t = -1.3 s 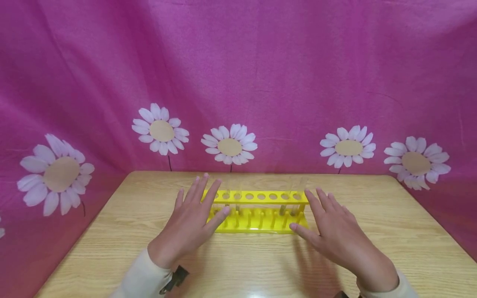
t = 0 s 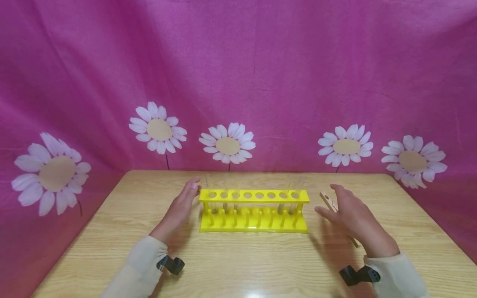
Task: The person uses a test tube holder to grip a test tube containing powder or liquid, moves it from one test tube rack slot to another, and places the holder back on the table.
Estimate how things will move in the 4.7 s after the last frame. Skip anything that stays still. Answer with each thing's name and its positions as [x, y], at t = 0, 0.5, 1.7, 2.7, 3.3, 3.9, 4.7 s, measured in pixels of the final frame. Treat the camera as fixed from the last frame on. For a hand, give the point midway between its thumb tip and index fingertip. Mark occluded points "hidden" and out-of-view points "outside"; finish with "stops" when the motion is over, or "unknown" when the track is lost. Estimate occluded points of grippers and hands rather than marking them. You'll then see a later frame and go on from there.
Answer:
right hand: [322, 195] [328, 200] [337, 212] stops

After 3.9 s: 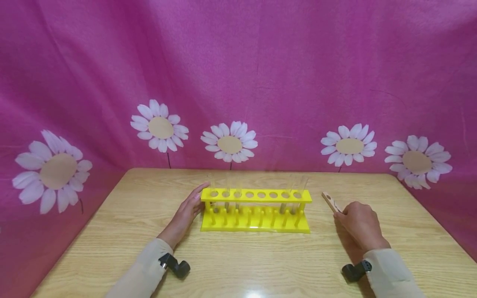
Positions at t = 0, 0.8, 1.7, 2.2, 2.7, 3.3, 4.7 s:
wooden test tube holder: [336, 208] [333, 210] [332, 199] [334, 192] [334, 184] [332, 180] [304, 170]
right hand: [337, 216] [336, 214] [336, 205] [337, 198] [335, 191] [332, 190] [304, 185]

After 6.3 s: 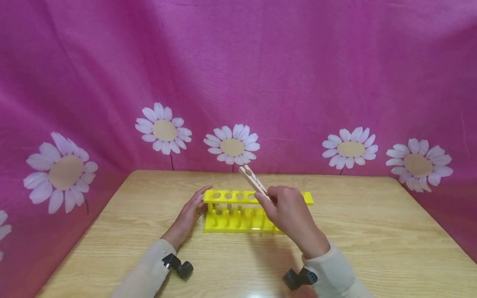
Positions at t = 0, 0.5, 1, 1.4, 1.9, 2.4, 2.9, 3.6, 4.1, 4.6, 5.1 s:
wooden test tube holder: [258, 185] [255, 188] [252, 190] [252, 191] [252, 192] [252, 195] [251, 197] [251, 197] [251, 196] [252, 196] [254, 192]
right hand: [262, 200] [259, 203] [258, 204] [258, 205] [258, 205] [259, 208] [258, 210] [258, 211] [259, 205] stops

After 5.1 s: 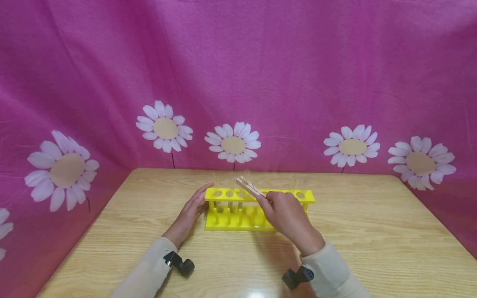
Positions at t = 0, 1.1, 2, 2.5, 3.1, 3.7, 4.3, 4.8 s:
wooden test tube holder: [255, 190] [265, 179] [272, 177] [271, 182] [268, 188] [265, 193] stops
glass test tube with powder: [243, 190] [252, 176] [260, 175] [259, 180] [257, 186] [254, 192] stops
right hand: [262, 203] [273, 194] [278, 192] [278, 197] [277, 201] [272, 205] stops

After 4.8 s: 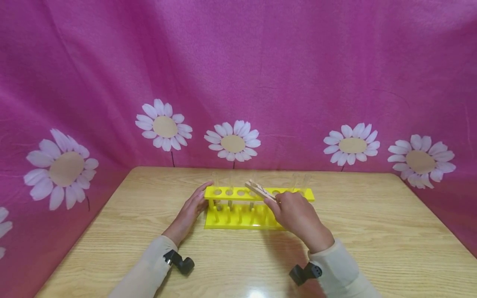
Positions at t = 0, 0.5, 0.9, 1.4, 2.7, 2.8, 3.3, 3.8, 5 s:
wooden test tube holder: [263, 193] [264, 193] [264, 191] [265, 184] [274, 175] [275, 175] [288, 168] [306, 162] [346, 174]
right hand: [272, 206] [272, 206] [272, 204] [273, 201] [279, 192] [279, 191] [291, 184] [307, 171] [351, 181]

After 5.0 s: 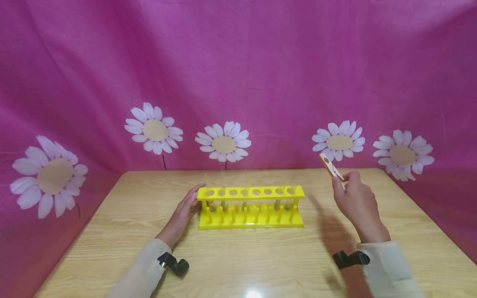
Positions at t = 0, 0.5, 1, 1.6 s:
wooden test tube holder: [333, 171] [336, 184] [338, 195] [343, 201]
right hand: [338, 177] [339, 189] [343, 201] [348, 206]

